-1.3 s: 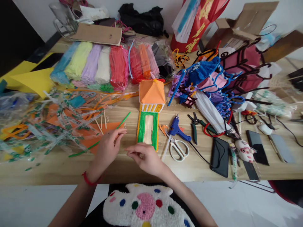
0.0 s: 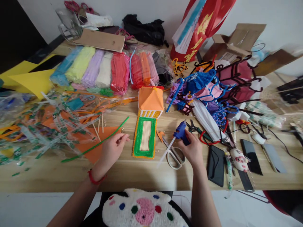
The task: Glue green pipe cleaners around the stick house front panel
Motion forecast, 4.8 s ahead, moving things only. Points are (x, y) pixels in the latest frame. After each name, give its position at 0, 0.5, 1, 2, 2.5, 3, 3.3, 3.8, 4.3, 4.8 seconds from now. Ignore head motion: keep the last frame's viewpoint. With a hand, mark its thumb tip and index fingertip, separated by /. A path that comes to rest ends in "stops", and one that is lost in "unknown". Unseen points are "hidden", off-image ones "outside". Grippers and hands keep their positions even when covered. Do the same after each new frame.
blue hot glue gun: (180, 132) (170, 138) (167, 137) (166, 135) (166, 133) (166, 131) (165, 129) (165, 127) (165, 125) (162, 128)
left hand: (127, 136)/(127, 140) (121, 129)/(123, 135) (126, 130)/(127, 133) (125, 129)/(126, 134) (128, 130)/(128, 130) (126, 130)/(128, 128) (125, 130)/(128, 128) (125, 130)/(128, 127) (126, 130)/(129, 128) (128, 131)/(129, 128)
right hand: (180, 140)/(184, 130) (167, 141)/(167, 142) (164, 140)/(164, 142) (163, 138)/(166, 143) (163, 136)/(165, 141) (163, 134)/(166, 139) (162, 132)/(164, 133) (162, 129)/(164, 130) (162, 127)/(164, 131) (158, 131)/(160, 129)

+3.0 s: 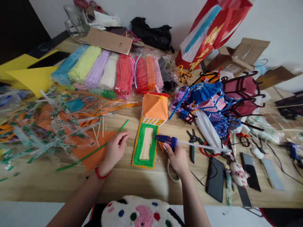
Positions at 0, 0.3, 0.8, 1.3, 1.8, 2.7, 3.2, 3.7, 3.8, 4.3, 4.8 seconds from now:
blue hot glue gun: (169, 141) (168, 139) (168, 136) (168, 134) (165, 137) (177, 142) (180, 144) stops
green pipe cleaner: (97, 149) (97, 149) (97, 149) (97, 149) (97, 149) (102, 146) (139, 115) (163, 114) (167, 112) (167, 115) (166, 115)
left hand: (127, 137)/(130, 135) (127, 137)/(130, 134) (127, 137)/(130, 134) (127, 137)/(130, 134) (130, 138)/(130, 134) (132, 141)/(134, 141) (150, 167)/(160, 169) (150, 149)/(152, 148) (151, 155)/(152, 151) (152, 157)/(152, 149) (150, 157)/(152, 149)
right hand: (165, 143)/(167, 148) (165, 141)/(166, 142) (165, 139)/(166, 139) (165, 136)/(166, 140) (161, 140)/(163, 137) (181, 148)/(181, 138) (156, 154)/(155, 156) (156, 138)/(159, 140) (155, 137)/(159, 140) (155, 135)/(156, 139) (153, 136)/(154, 139)

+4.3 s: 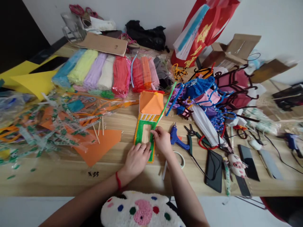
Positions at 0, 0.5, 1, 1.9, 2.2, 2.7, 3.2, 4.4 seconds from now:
green pipe cleaner: (163, 110) (163, 111) (162, 111) (161, 109) (162, 109) (177, 122) (174, 118) (169, 118)
right hand: (152, 130)/(154, 134) (151, 131)/(152, 135) (151, 132)/(152, 135) (150, 131)/(151, 131) (153, 128)/(153, 128) (157, 129)/(157, 129) (155, 128)/(153, 128) (153, 126)/(153, 126)

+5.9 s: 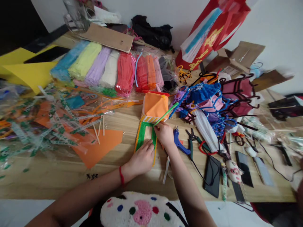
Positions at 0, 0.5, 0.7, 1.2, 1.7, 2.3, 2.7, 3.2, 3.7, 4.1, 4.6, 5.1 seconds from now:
left hand: (152, 156)/(155, 148) (152, 157)/(154, 148) (152, 157)/(154, 147) (152, 157)/(155, 148) (152, 156)/(156, 148) (151, 156)/(156, 148) (151, 156)/(155, 148) (151, 156)/(154, 148) (152, 156)/(155, 149) (153, 155)/(156, 149) (152, 155)/(154, 151) (148, 145)/(152, 141)
right hand: (157, 127)/(155, 129) (157, 127)/(155, 128) (157, 127)/(154, 128) (157, 127)/(155, 128) (156, 127)/(153, 128) (155, 134)/(153, 133) (159, 135)/(152, 131) (157, 137)/(152, 135) (155, 140)/(153, 135) (156, 142)/(152, 138) (155, 143)/(153, 142) (155, 145)/(152, 143)

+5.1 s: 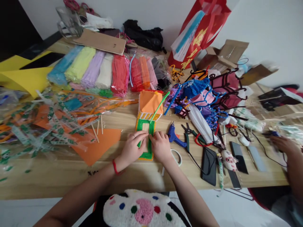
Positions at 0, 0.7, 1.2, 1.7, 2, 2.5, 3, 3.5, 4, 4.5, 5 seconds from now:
blue hot glue gun: (173, 136) (173, 136) (173, 136) (173, 136) (172, 134) (177, 132) (159, 136) (153, 132) (154, 131) (156, 131) (157, 132)
left hand: (145, 139)/(149, 136) (141, 133)/(143, 129) (139, 137)/(143, 130) (139, 130)/(137, 128) (135, 126)/(133, 129) (132, 122)/(133, 128) (134, 122)/(134, 125) (133, 120)/(134, 120) (134, 120)/(135, 121) (134, 120)/(135, 121) (134, 120)/(133, 126)
right hand: (152, 140)/(150, 138) (151, 138)/(148, 135) (144, 134)/(145, 137) (168, 126)/(167, 120) (175, 139)/(173, 132) (175, 139)/(178, 134) (155, 138)/(158, 142) (148, 133)/(152, 136) (149, 132)/(152, 134) (152, 132)/(154, 134) (154, 133)/(157, 138)

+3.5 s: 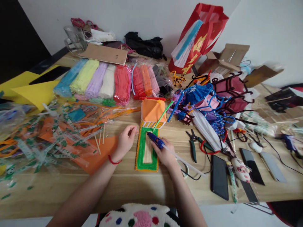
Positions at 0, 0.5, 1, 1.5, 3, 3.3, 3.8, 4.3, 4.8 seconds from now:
blue hot glue gun: (157, 141) (158, 140) (160, 140) (161, 141) (177, 141) stops
green pipe cleaner: (162, 116) (162, 116) (162, 116) (162, 116) (153, 120) (139, 130) (135, 133) (135, 132) (130, 129)
left hand: (137, 129)/(137, 129) (137, 129)/(138, 130) (137, 130)/(138, 130) (137, 130)/(137, 135) (159, 126)/(156, 128) (148, 130)/(147, 132) (143, 132)/(142, 133) (141, 131)/(140, 131) (147, 140)/(149, 135)
right hand: (153, 142)/(156, 145) (154, 142)/(156, 143) (156, 142)/(158, 143) (158, 142)/(162, 147) (154, 131)/(153, 130) (157, 134)/(153, 131) (155, 135)/(152, 135) (154, 138)/(151, 137) (154, 138)/(152, 137)

